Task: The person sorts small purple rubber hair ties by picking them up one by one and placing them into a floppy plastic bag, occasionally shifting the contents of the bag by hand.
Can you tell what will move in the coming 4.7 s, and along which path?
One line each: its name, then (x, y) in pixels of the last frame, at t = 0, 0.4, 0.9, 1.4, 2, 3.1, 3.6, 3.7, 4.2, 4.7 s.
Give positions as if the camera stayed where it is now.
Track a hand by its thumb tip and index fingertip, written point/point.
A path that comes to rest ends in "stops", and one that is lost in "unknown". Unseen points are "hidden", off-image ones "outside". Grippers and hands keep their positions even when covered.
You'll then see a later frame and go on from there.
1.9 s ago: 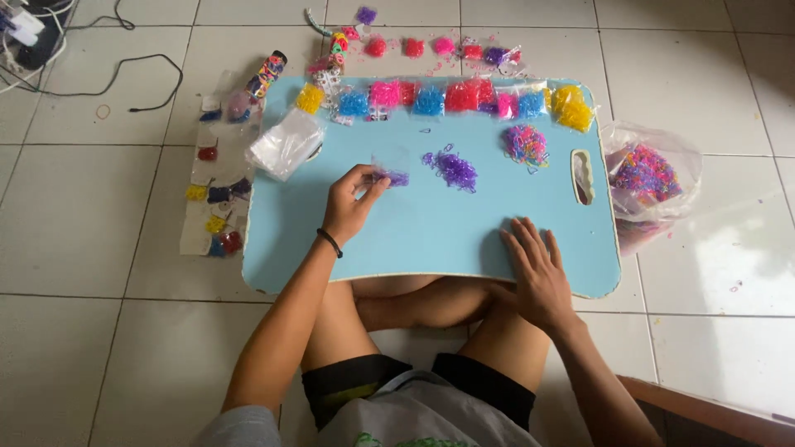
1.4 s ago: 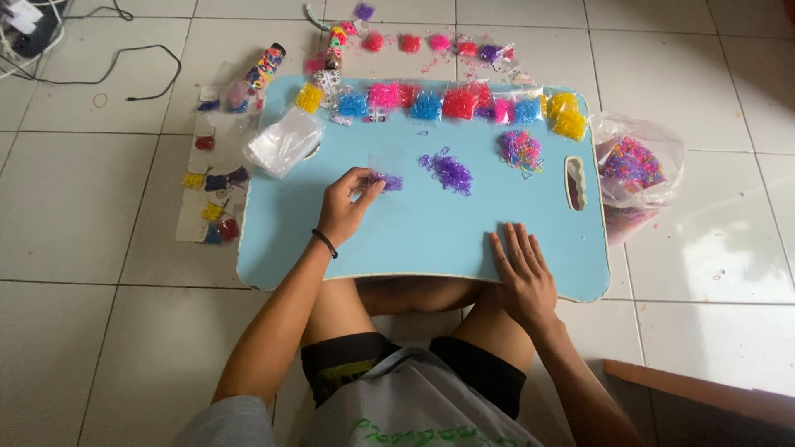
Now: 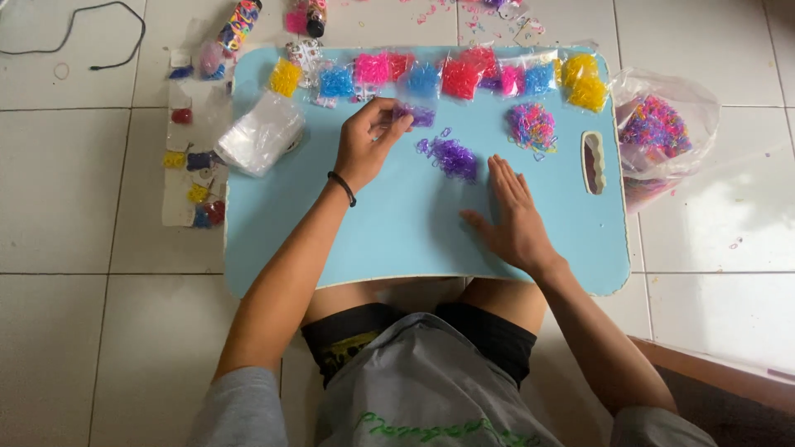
small clear plastic bag of purple hair ties: (415, 114) (400, 102) (396, 104) (410, 111) (413, 116) (422, 128) (423, 128) (424, 128) (426, 133) (432, 138)
pile of loose purple hair ties: (453, 158) (442, 125) hidden hidden (445, 141) (451, 161) stops
left hand: (409, 118)/(405, 110) (394, 109)/(390, 105) (388, 110)/(384, 103) (402, 117)/(398, 109) (406, 120)/(403, 113) (413, 131)/(413, 126) (413, 131)/(413, 127) (412, 131)/(414, 127) (417, 135)/(417, 130) (424, 141)/(423, 137)
right hand: (462, 215)/(490, 161) (425, 171)/(443, 113) (416, 160)/(413, 138) (417, 174)/(412, 146) (447, 194)/(432, 161) (459, 167)/(461, 168) (461, 165)/(460, 162) (462, 165)/(460, 159) (480, 143)/(479, 134) (461, 100)/(461, 69)

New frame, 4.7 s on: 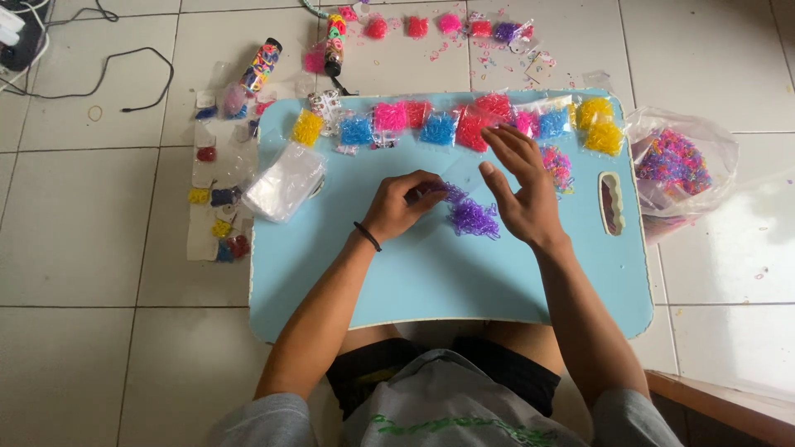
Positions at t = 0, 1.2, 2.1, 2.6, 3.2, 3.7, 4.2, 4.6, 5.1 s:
small clear plastic bag of purple hair ties: (452, 189) (445, 197) (430, 191) (428, 190) (422, 178) (420, 175) stops
left hand: (444, 192)/(443, 188) (436, 189)/(442, 177) (438, 201)/(440, 164) (437, 199)/(438, 167) (432, 185)/(433, 157) stops
right hand: (482, 161)/(481, 131) (467, 195)/(466, 182) (451, 195)/(449, 174) (459, 195)/(457, 192) (466, 258)/(497, 206) (429, 245)/(433, 197) (450, 231)/(458, 185) (457, 218)/(469, 176) (463, 212)/(472, 184)

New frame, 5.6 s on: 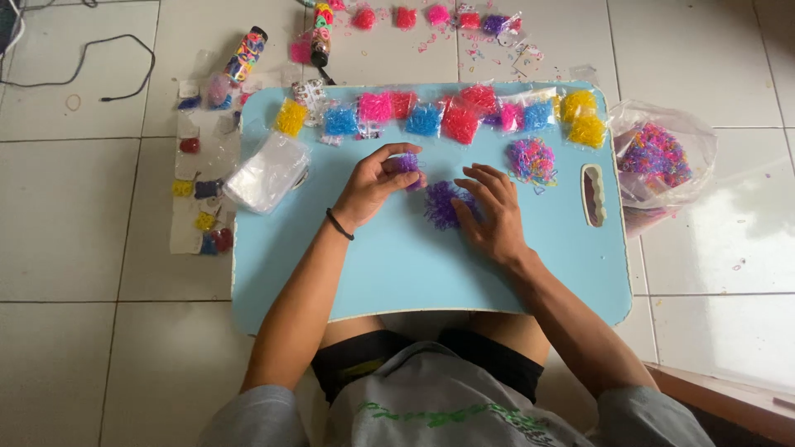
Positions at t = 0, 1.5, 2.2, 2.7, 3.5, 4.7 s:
small clear plastic bag of purple hair ties: (405, 166) (403, 166) (404, 175) (400, 190) (397, 192) (404, 200)
left hand: (417, 178)/(418, 148) (416, 175)/(417, 147) (417, 180)/(416, 156) (412, 195)/(409, 172) (412, 198)/(409, 177) (422, 212)/(418, 186)
right hand: (453, 200)/(455, 183) (465, 194)/(464, 186) (464, 194)/(465, 189) (467, 194)/(466, 187) (468, 194)/(468, 188) (476, 177)/(485, 169)

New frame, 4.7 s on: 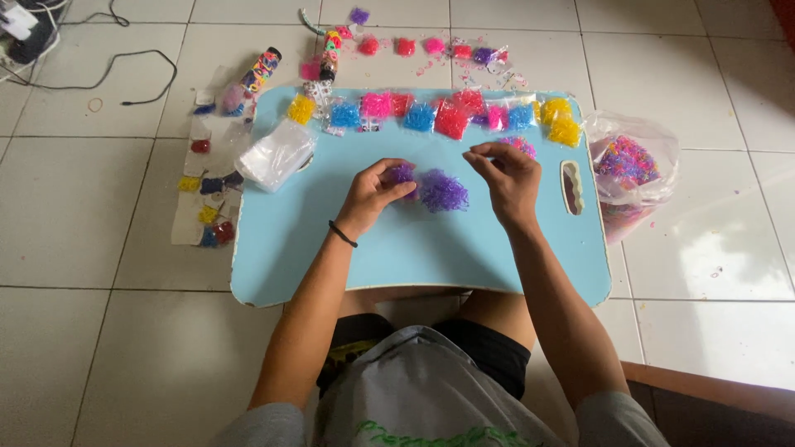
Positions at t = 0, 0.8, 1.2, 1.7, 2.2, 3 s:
right hand: (464, 156)/(472, 149) (483, 142)/(463, 139) (463, 171)/(461, 165) (450, 192)/(453, 175) stops

